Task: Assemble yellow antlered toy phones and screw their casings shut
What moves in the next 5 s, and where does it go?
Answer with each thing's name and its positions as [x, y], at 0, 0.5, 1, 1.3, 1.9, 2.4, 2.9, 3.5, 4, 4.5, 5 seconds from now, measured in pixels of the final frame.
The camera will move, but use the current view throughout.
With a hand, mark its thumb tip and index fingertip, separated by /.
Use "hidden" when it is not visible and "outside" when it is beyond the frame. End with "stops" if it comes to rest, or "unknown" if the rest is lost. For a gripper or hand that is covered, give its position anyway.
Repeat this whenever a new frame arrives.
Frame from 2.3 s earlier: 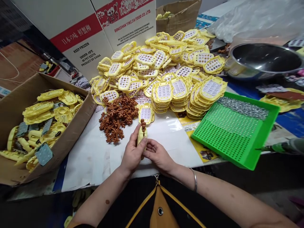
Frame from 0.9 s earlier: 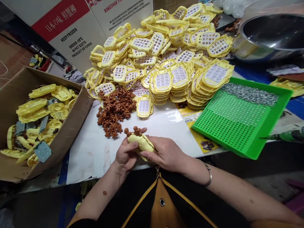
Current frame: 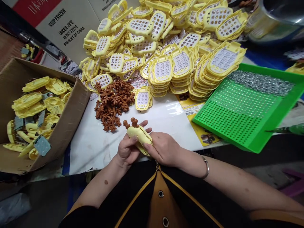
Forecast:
yellow toy phone with brown antlers: [140, 138] [140, 138] [143, 139] [146, 142] [150, 140] [152, 138] [139, 137] [144, 141] stops
left hand: [138, 136]/[140, 125] [142, 136]/[143, 124] [154, 143]/[149, 129] [152, 143]/[148, 131] [156, 145]/[156, 135] [151, 144]/[153, 138] [142, 141]/[140, 131] [140, 139]/[140, 134] [137, 132]/[144, 128] [132, 128]/[144, 127] [139, 135]/[141, 128]
right hand: [144, 142]/[146, 144] [145, 143]/[147, 145] [150, 134]/[154, 139] [152, 133]/[153, 131] [151, 139]/[157, 135] [151, 140]/[156, 136] [145, 144]/[144, 138] [142, 154]/[144, 134] [141, 154]/[140, 128] [142, 154]/[141, 126] [143, 153]/[143, 124]

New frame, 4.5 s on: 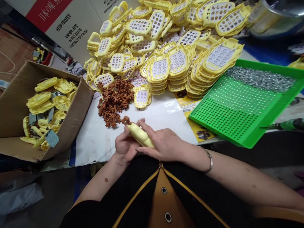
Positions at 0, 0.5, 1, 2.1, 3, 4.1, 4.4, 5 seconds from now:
yellow toy phone with brown antlers: [140, 135] [140, 135] [143, 138] [152, 135] [150, 134] [156, 130] [161, 121] [214, 112]
left hand: [129, 124]/[141, 123] [134, 129]/[138, 124] [148, 142]/[148, 133] [149, 139]/[153, 131] [146, 136]/[151, 129] [152, 136]/[154, 126] [168, 128]/[165, 118] [226, 106]/[221, 103]
right hand: [138, 147]/[138, 122] [139, 147]/[140, 120] [144, 150]/[142, 131] [157, 137]/[157, 126] [154, 136]/[151, 128] [170, 142]/[169, 128] unknown

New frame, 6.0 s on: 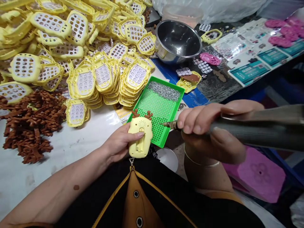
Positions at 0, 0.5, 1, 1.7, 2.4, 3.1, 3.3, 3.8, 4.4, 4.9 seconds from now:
yellow toy phone with brown antlers: [140, 136] [140, 136] [105, 140] [139, 143] [140, 142] [139, 138] stops
electric screwdriver: [252, 127] [257, 134] [237, 143] [266, 155] [241, 139] [256, 135] [254, 120] [249, 111] [249, 112] [260, 126]
left hand: [147, 135]/[147, 127] [145, 131]/[147, 124] [104, 116]/[112, 125] [147, 144]/[146, 132] [149, 142]/[148, 133] [148, 132]/[146, 127] [148, 132]/[147, 126] [148, 133]/[147, 125] [149, 133]/[146, 127] [150, 133]/[148, 129]
right hand: [210, 132]/[226, 113] [208, 140]/[225, 121] unknown

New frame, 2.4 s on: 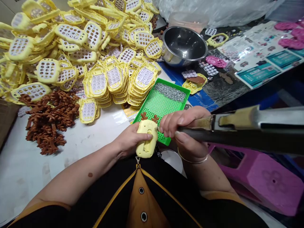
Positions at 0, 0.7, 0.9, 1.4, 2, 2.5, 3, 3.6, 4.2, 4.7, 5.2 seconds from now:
yellow toy phone with brown antlers: [147, 138] [146, 135] [146, 135] [146, 134] [147, 135] [147, 135] [147, 137] [146, 140] [147, 134] [147, 130] [147, 128]
electric screwdriver: [242, 130] [255, 126] [255, 115] [251, 108] [252, 109] [261, 119] [249, 129] [244, 132] [268, 132] [261, 111] [248, 105]
left hand: [156, 137]/[155, 130] [155, 129]/[153, 125] [155, 129]/[153, 124] [155, 130]/[153, 123] [156, 130]/[153, 125] [157, 130]/[154, 127] [160, 133]/[155, 129] [160, 136]/[155, 134] [156, 127]/[155, 123] [152, 125]/[151, 116] [152, 122]/[151, 115]
right hand: [173, 137]/[184, 129] [204, 128]/[215, 115] [193, 117]/[205, 105] [189, 115]/[195, 104] [189, 115]/[196, 104] [204, 118]/[216, 107] [185, 137]/[198, 118] [171, 140]/[180, 133] [207, 132]/[223, 119] [190, 113]/[197, 103] [188, 111]/[195, 102]

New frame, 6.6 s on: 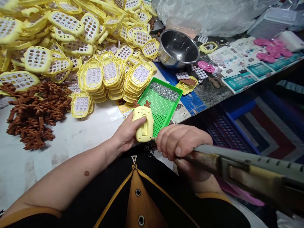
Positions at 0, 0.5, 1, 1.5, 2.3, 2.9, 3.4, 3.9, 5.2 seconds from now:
yellow toy phone with brown antlers: [143, 124] [143, 123] [142, 122] [143, 121] [143, 123] [144, 122] [120, 131] [40, 219] hidden
electric screwdriver: [240, 170] [256, 120] [236, 105] [246, 125] [227, 158] [226, 159] [192, 153] [169, 148] [169, 148]
left hand: [149, 117]/[146, 110] [148, 118]/[146, 110] [149, 117]/[146, 109] [149, 115]/[145, 108] [148, 116]/[143, 109] [148, 116]/[144, 109] [120, 124]/[119, 117] outside/[50, 197] unknown
right hand: [175, 164]/[181, 162] [201, 118]/[213, 109] [180, 109]/[186, 99] [201, 120]/[213, 108] [166, 161]/[173, 154] [156, 168]/[164, 167] unknown

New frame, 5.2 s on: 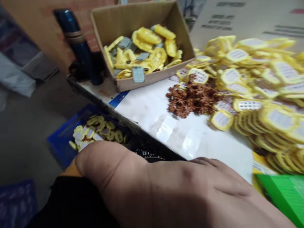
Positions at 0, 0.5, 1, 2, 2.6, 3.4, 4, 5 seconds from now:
yellow back casing with wired circuit board and speaker: hidden hidden hidden [196, 71] [220, 137] [208, 117] [199, 116] [223, 133]

